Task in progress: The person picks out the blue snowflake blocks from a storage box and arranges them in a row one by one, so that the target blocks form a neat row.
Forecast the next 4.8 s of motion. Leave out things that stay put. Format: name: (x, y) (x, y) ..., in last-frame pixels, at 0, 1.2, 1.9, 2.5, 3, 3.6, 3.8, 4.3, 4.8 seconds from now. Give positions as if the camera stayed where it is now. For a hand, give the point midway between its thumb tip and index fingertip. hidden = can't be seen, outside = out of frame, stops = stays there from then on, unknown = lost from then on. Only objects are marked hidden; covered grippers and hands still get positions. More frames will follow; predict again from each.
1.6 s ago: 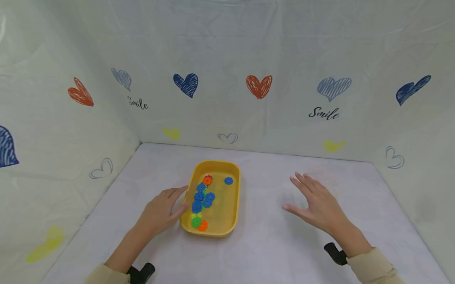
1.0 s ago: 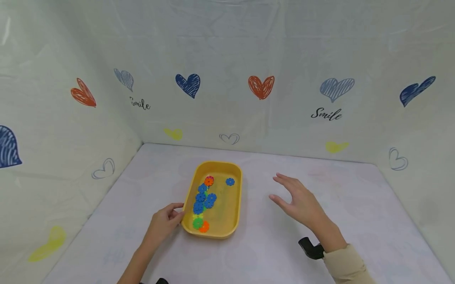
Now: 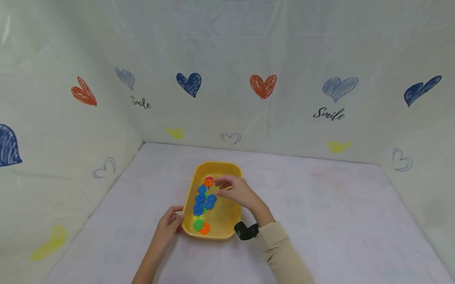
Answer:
blue snowflake block: (199, 207) hidden (199, 209) (200, 210) (202, 205) (226, 189) (237, 189) (255, 194) (261, 197)
right hand: (211, 189) (195, 208) (195, 213) (198, 214) (200, 206) (228, 190) (239, 191) (257, 195) (263, 199)

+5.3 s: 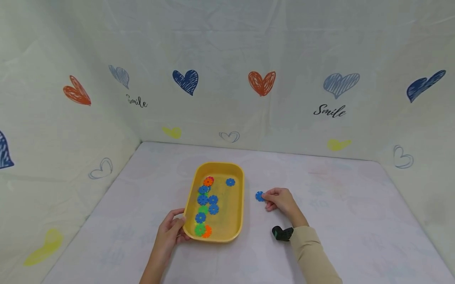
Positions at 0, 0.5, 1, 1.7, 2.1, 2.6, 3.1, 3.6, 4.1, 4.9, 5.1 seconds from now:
right hand: (262, 198) (259, 201) (257, 202) (258, 202) (262, 196) (251, 184) (222, 196) (202, 216) (197, 221) stops

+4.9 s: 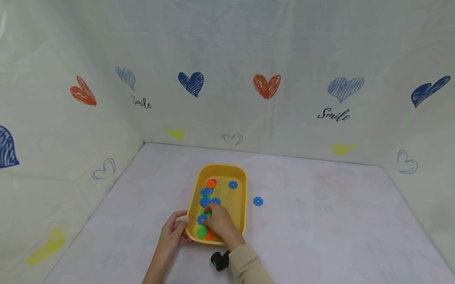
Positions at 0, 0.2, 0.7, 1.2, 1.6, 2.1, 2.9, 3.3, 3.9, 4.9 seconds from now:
blue snowflake block: (203, 220) (203, 220) (203, 222) (202, 222) (204, 215) (216, 205) (248, 196) (262, 195) (271, 200) (269, 203)
right hand: (200, 221) (200, 221) (202, 223) (202, 223) (205, 217) (218, 207) (251, 198) (266, 198) (275, 202) (273, 205)

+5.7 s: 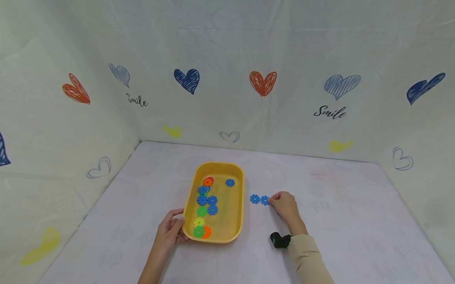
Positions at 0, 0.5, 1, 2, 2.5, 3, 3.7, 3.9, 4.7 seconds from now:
right hand: (270, 203) (270, 203) (270, 199) (218, 213) (206, 217) (205, 214) (210, 212) stops

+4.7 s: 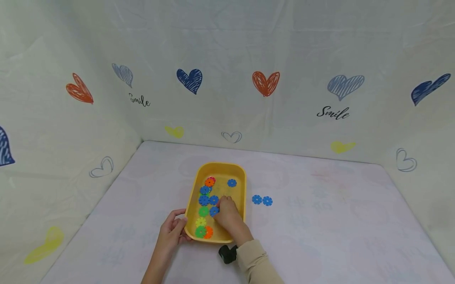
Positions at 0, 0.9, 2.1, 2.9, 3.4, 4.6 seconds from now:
blue snowflake block: (214, 211) (207, 210) (244, 197) (273, 199) (278, 202) (278, 202)
right hand: (212, 215) (206, 211) (245, 199) (277, 201) stops

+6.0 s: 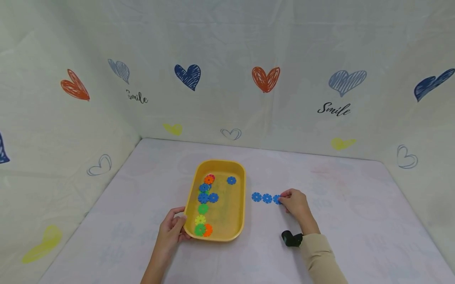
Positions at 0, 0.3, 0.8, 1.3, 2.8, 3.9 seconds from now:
right hand: (280, 200) (280, 200) (280, 200) (281, 200) (211, 188) (210, 200)

